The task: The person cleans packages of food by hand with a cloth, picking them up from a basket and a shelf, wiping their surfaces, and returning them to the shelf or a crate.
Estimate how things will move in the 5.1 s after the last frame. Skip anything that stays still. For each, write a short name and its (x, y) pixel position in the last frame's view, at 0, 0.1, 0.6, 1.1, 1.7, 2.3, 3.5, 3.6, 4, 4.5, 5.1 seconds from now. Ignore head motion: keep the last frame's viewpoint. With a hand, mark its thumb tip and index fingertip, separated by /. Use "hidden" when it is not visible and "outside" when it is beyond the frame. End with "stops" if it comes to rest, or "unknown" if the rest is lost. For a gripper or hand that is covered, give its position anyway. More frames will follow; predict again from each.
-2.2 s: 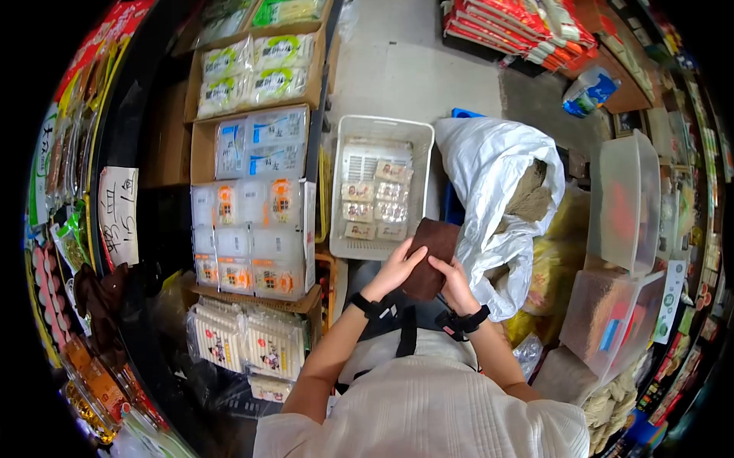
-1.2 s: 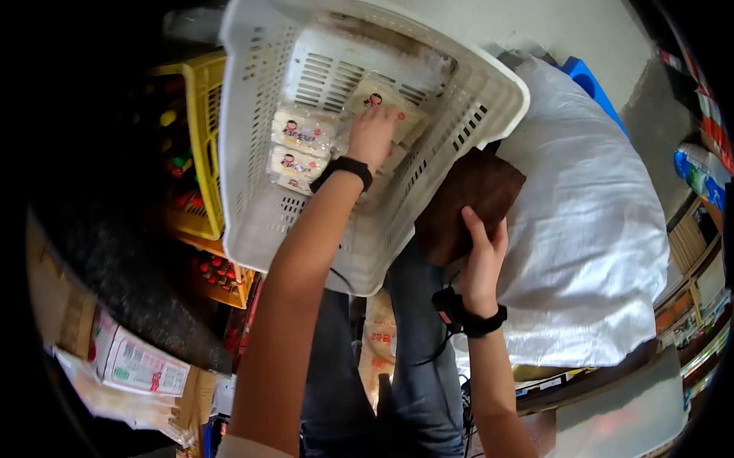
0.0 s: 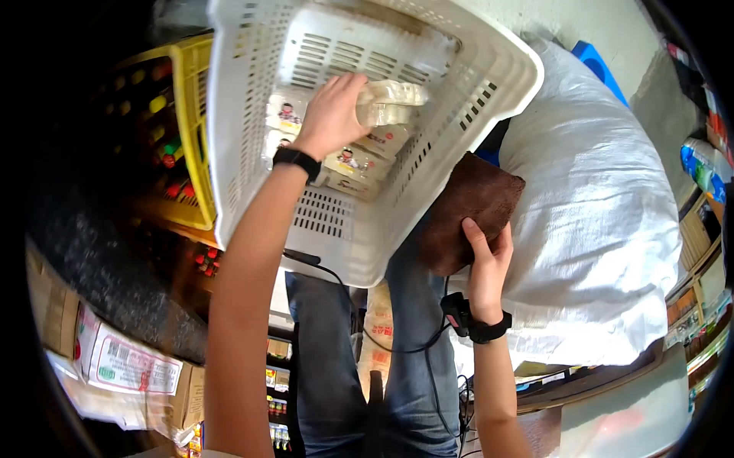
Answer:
brown cloth: (473, 211) (467, 233) outside outside outside outside (146, 448) (162, 445) (156, 442) (144, 456) (149, 451)
pack of white rice cakes: (391, 93) (366, 92) outside outside outside (159, 439) (163, 418) (154, 417) (162, 413) (154, 426) (161, 391)
pack of white rice cakes: (387, 114) (369, 123) outside hidden hidden (170, 440) hidden hidden hidden hidden (157, 431)
left hand: (366, 117)/(366, 80) (354, 147)/(322, 91) outside outside outside/(164, 455) (153, 447)/(141, 435) (170, 435)/(163, 424) (169, 436)/(161, 425) (173, 430)/(161, 424) (171, 447)/(146, 439) (162, 412)/(165, 404)
right hand: (470, 218)/(480, 197) (465, 242)/(479, 217) outside outside outside outside (158, 453)/(148, 449) (175, 452)/(167, 448) (156, 447)/(149, 444) outside/(136, 452) (151, 453)/(142, 447)

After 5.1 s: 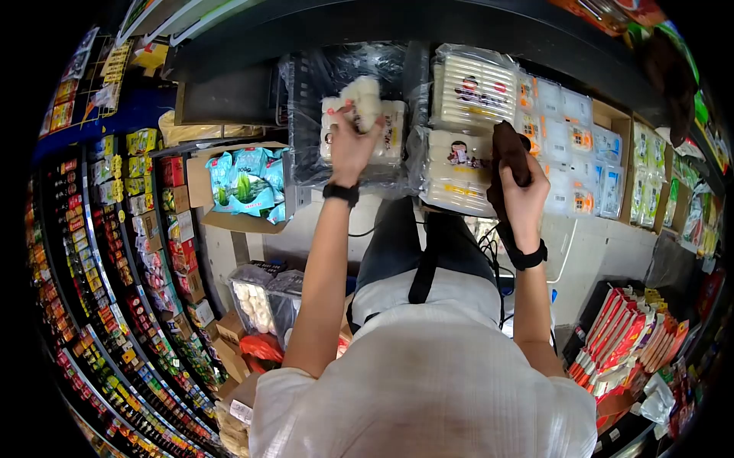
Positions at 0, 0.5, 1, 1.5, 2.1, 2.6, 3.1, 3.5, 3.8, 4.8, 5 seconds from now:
brown cloth: (509, 160) (526, 182) (447, 148) (530, 162) (547, 190) (532, 195) (506, 223) (499, 250) (513, 315) (546, 343) (550, 322)
pack of white rice cakes: (362, 105) (385, 124) stops
pack of white rice cakes: (462, 157) (462, 157) (480, 159) (478, 160) (482, 175) (330, 124) (340, 120) stops
left hand: (383, 119)/(348, 108) (400, 132)/(380, 104) (450, 179)/(434, 130) (452, 183)/(439, 138) (474, 199)/(468, 149) (342, 142)/(305, 136) (364, 132)/(325, 125) (402, 136)/(397, 108) (515, 244)/(527, 242) (542, 269)/(546, 260) (536, 250)/(538, 243)
right hand: (507, 162)/(513, 147) (525, 180)/(534, 172) (460, 166)/(463, 143) (535, 175)/(542, 164) (546, 191)/(554, 179) (528, 196)/(537, 184) (507, 215)/(515, 214) (500, 248)/(510, 245) (515, 313)/(523, 311) (550, 341)/(550, 339) (554, 321)/(554, 319)

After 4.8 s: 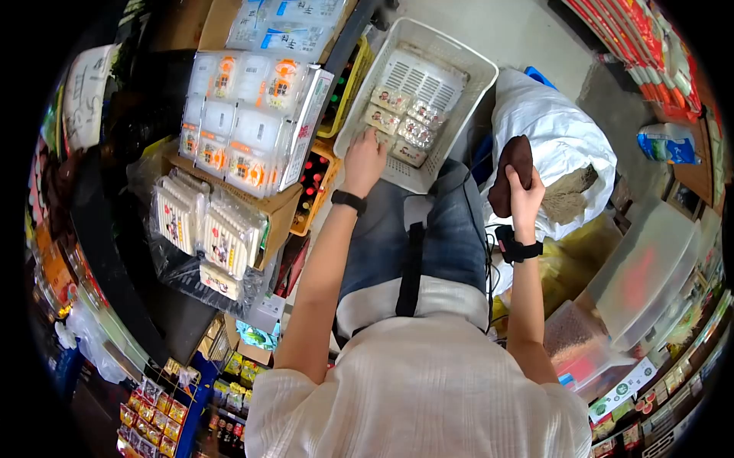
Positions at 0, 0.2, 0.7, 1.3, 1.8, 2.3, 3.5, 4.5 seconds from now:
brown cloth: (512, 172) (495, 141) (465, 97) (466, 99) (467, 102) (475, 80) (255, 217) (202, 228)
pack of white rice cakes: (390, 100) (390, 100) (395, 98) (385, 107) (389, 108) (419, 129) (201, 246) (210, 246)
pack of white rice cakes: hidden hidden hidden hidden hidden (426, 127) (209, 257) hidden
left hand: (382, 140)/(375, 128) (389, 118)/(383, 110) (394, 89)/(392, 83) (396, 97)/(394, 95) (393, 104)/(395, 95) (425, 146)/(395, 138) (187, 261)/(175, 240) (204, 271)/(200, 275)
right hand: (510, 165)/(514, 159) (494, 134)/(498, 129) (465, 94)/(464, 93) (466, 96)/(465, 96) (468, 98)/(466, 97) (471, 73)/(467, 68) (248, 219)/(247, 202) (202, 239)/(206, 231)

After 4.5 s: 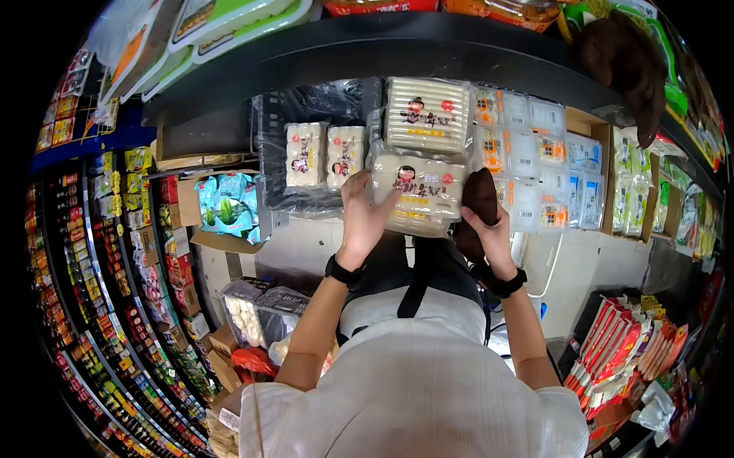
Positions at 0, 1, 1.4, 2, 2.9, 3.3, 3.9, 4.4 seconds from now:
brown cloth: (478, 206) (473, 213) (491, 198) (500, 213) (464, 244) (473, 228) (455, 227) (468, 176)
pack of white rice cakes: (420, 183) (428, 230) (437, 232) (441, 227) (424, 228) (420, 222) (410, 212) (419, 195)
left hand: (397, 190)/(374, 173) (425, 237)/(412, 215) (430, 235)/(418, 213) (428, 231)/(421, 206) (448, 242)/(441, 207) (439, 240)/(434, 209) (423, 227)/(414, 197) (399, 194)/(384, 175)
right hand: (465, 205)/(468, 203) (482, 223)/(476, 199) (496, 217)/(493, 191) (508, 231)/(505, 205) (470, 257)/(464, 228) (479, 237)/(471, 205) (471, 235)/(460, 206) (474, 196)/(480, 168)

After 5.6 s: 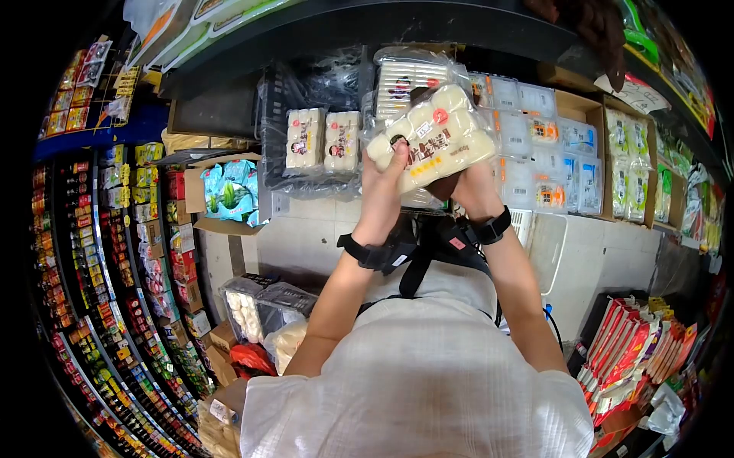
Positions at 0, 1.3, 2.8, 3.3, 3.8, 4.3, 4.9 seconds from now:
brown cloth: (442, 183) (499, 154) (471, 170) (469, 167) (469, 164) (483, 170) (428, 153)
pack of white rice cakes: (431, 139) (339, 140) stops
pack of white rice cakes: (408, 139) (408, 139) (416, 148) (416, 148) (416, 150) (431, 155) (450, 129)
left hand: (403, 141)/(391, 131) (335, 156)/(333, 149) (375, 143)/(368, 151) (372, 143)/(370, 148) (371, 141)/(370, 150) (414, 158)/(406, 139) (435, 164)/(423, 126)
right hand: (461, 126)/(436, 119) (519, 137)/(496, 131) (464, 159)/(463, 156) (461, 162)/(460, 157) (461, 160)/(460, 150) (474, 164)/(474, 157) (442, 175)/(426, 143)

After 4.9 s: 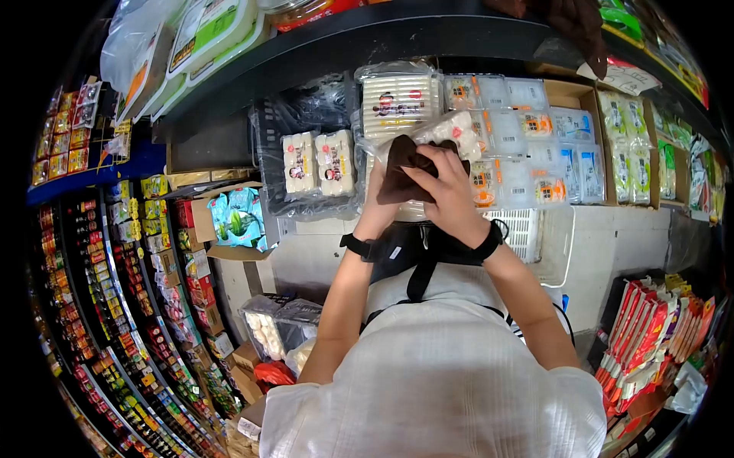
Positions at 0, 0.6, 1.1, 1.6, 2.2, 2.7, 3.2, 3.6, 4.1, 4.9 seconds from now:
brown cloth: (413, 168) (410, 180) (483, 139) (419, 200) (471, 144) (498, 164) (495, 168) (480, 175) (541, 223) (522, 354)
pack of white rice cakes: (430, 142) (410, 138) (389, 145) (431, 148) (346, 159) (293, 165) (294, 160) stops
left hand: (422, 177)/(406, 140) (370, 152)/(391, 146) (344, 155)/(365, 139) (403, 150)/(389, 137) (319, 174)/(317, 158) (287, 175)/(292, 175) (305, 179)/(283, 183) (367, 179)/(358, 172) (413, 178)/(416, 164) (519, 276)/(527, 271)
right hand: (430, 188)/(409, 160) (409, 206)/(392, 192) (477, 126)/(473, 122) (446, 141)/(417, 142) (502, 119)/(471, 113) (524, 145)/(501, 138) (518, 149)/(498, 142) (493, 154)/(479, 149) (561, 216)/(551, 202) (534, 359)/(534, 349)

